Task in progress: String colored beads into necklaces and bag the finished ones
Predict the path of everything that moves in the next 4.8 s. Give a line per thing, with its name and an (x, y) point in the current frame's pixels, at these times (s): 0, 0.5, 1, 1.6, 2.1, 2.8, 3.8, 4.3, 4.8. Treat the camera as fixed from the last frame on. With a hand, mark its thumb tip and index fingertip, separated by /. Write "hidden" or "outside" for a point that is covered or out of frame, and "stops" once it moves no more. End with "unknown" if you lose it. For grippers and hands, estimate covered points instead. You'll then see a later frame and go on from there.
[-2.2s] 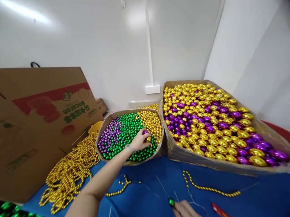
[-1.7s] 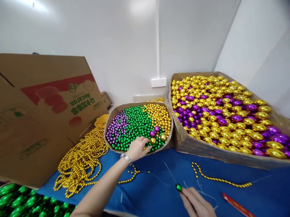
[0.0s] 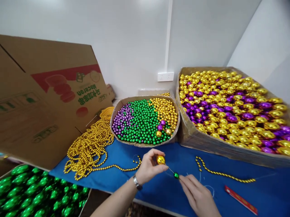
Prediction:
long beading needle with thread: (171, 170) (170, 171) (165, 156) (163, 156) (163, 157) (176, 162) hidden (183, 150) (151, 180)
small green bead: (176, 175) (173, 175) (179, 172) (177, 172) (177, 175) (181, 174) hidden (186, 182) (193, 169)
medium gold oval bead: (160, 160) (163, 164) (173, 166) (171, 166) (171, 167) (177, 171) hidden (187, 177) (197, 173)
small green bead: hidden hidden hidden (156, 146) (156, 148) (173, 168) hidden hidden (184, 182)
left hand: (168, 168)/(163, 155) (171, 174)/(167, 159) (152, 141)/(154, 140) (156, 146)/(157, 144) (157, 149)/(157, 146) (169, 160)/(171, 161) (81, 186)/(80, 188) (85, 187)/(84, 189) unknown
right hand: (184, 183)/(177, 177) (180, 183)/(173, 176) (185, 180)/(180, 175) (184, 180)/(177, 174) (185, 183)/(179, 177) (187, 174)/(180, 165) unknown

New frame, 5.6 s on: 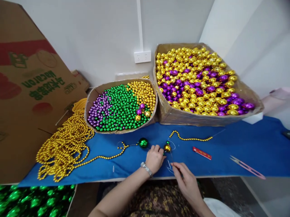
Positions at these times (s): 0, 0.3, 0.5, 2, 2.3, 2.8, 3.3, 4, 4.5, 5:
long beading needle with thread: (169, 163) (167, 162) (167, 158) (165, 158) (164, 157) (161, 146) (175, 136) (185, 128) (177, 132) (170, 135)
small green bead: (162, 151) (162, 150) (160, 146) (158, 144) (158, 144) (163, 149) hidden hidden hidden hidden
left hand: (165, 156)/(163, 153) (165, 151)/(164, 149) (159, 144)/(160, 143) (157, 141)/(159, 141) (157, 141)/(158, 142) (162, 145)/(162, 144) (165, 150)/(166, 150) (131, 127)/(131, 123) (107, 111)/(108, 109) (150, 100)/(148, 97)
right hand: (174, 168)/(170, 165) (176, 169)/(172, 166) (175, 172)/(170, 167) (175, 174)/(170, 171) (175, 174)/(170, 171) (168, 160)/(167, 156) (170, 141)/(166, 141) (185, 142)/(179, 140) unknown

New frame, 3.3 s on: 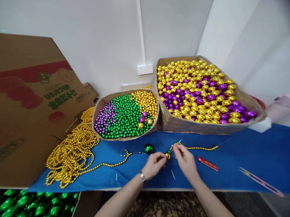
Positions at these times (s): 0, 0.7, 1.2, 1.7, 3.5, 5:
long beading needle with thread: (177, 144) (186, 136) (179, 140) (172, 143) hidden (156, 154)
large green oval bead: (149, 149) (149, 149) (149, 149) (149, 149) (149, 149) (142, 147)
small purple bead: hidden hidden hidden hidden (124, 121) (165, 161)
left hand: (168, 158)/(169, 159) (134, 134)/(135, 131) (112, 119)/(113, 118) (152, 108)/(151, 106) (122, 121)/(123, 120) (144, 152)/(143, 139)
right hand: (172, 149)/(169, 149) (187, 150)/(182, 148) unknown

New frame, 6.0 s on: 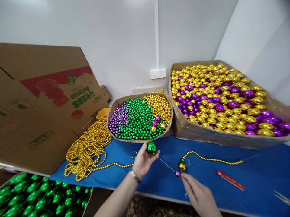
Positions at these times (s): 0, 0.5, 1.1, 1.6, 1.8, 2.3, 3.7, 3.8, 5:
long beading needle with thread: (167, 165) (169, 167) (171, 169) (171, 171) (172, 171) (168, 150) (165, 155) (165, 155) (169, 160)
large green oval bead: (151, 148) (156, 153) (161, 159) (162, 162) (166, 165) (174, 161) (173, 164) (173, 164) (179, 177)
left hand: (147, 143)/(152, 143) (153, 152)/(152, 145) (162, 162)/(158, 150) (164, 165)/(160, 152) (168, 169)/(164, 152) (159, 120)/(161, 118) (157, 146)/(159, 144) (157, 147)/(160, 144) (173, 163)/(174, 153)
right hand: (186, 180)/(180, 175) (183, 181)/(178, 176) (181, 181)/(176, 176) (179, 181)/(176, 174) (178, 178)/(177, 169) (182, 174)/(182, 166) (186, 179)/(184, 171) (186, 179)/(184, 171) (176, 165)/(171, 164)

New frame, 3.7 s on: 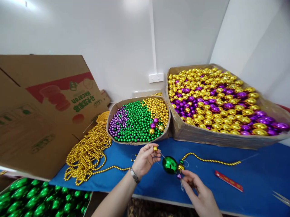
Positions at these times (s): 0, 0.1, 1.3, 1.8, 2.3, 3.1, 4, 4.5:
long beading needle with thread: (163, 157) (163, 157) (167, 161) (258, 163) (289, 172) hidden (172, 169) (171, 172)
large green oval bead: (170, 165) (170, 165) (175, 176) (172, 162) (162, 155) stops
small purple bead: (179, 176) (179, 176) hidden hidden (165, 151) stops
small gold bead: (155, 148) (156, 149) hidden hidden hidden (168, 167) stops
purple oval bead: (153, 125) (153, 125) (153, 125) (153, 125) (153, 125) (154, 125) (150, 156) (157, 162)
left hand: (154, 147)/(157, 145) (154, 148)/(157, 146) (169, 163)/(171, 154) (175, 169)/(178, 155) (162, 167)/(171, 161) (156, 129)/(157, 123) (149, 153)/(151, 148) (159, 163)/(158, 155)
right hand: (183, 180)/(182, 172) (183, 180)/(182, 172) (173, 166)/(168, 165) (239, 170)/(224, 167) (245, 176)/(236, 169) unknown

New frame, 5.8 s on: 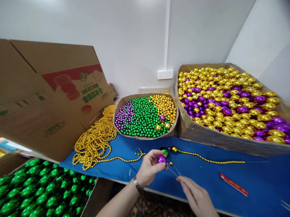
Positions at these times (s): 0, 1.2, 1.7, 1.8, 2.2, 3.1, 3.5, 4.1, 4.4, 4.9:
long beading needle with thread: (172, 171) hidden hidden (164, 161) (164, 156) (165, 159) (165, 158) (167, 158) (170, 156) (173, 150)
purple oval bead: (161, 160) hidden hidden (172, 170) (173, 166) (172, 167) (172, 166) (174, 167) (177, 166) (182, 163)
small green bead: hidden hidden hidden hidden (156, 146) (157, 147) (158, 146) (160, 147) (168, 154) (177, 156)
left hand: (167, 165)/(164, 154) (136, 130)/(137, 127) (129, 127)/(131, 126) (131, 127)/(133, 125) (154, 144)/(156, 142) (156, 145)/(155, 146) (157, 144)/(156, 143) (159, 146)/(159, 145) (164, 143)/(164, 138) (164, 133)/(164, 127)

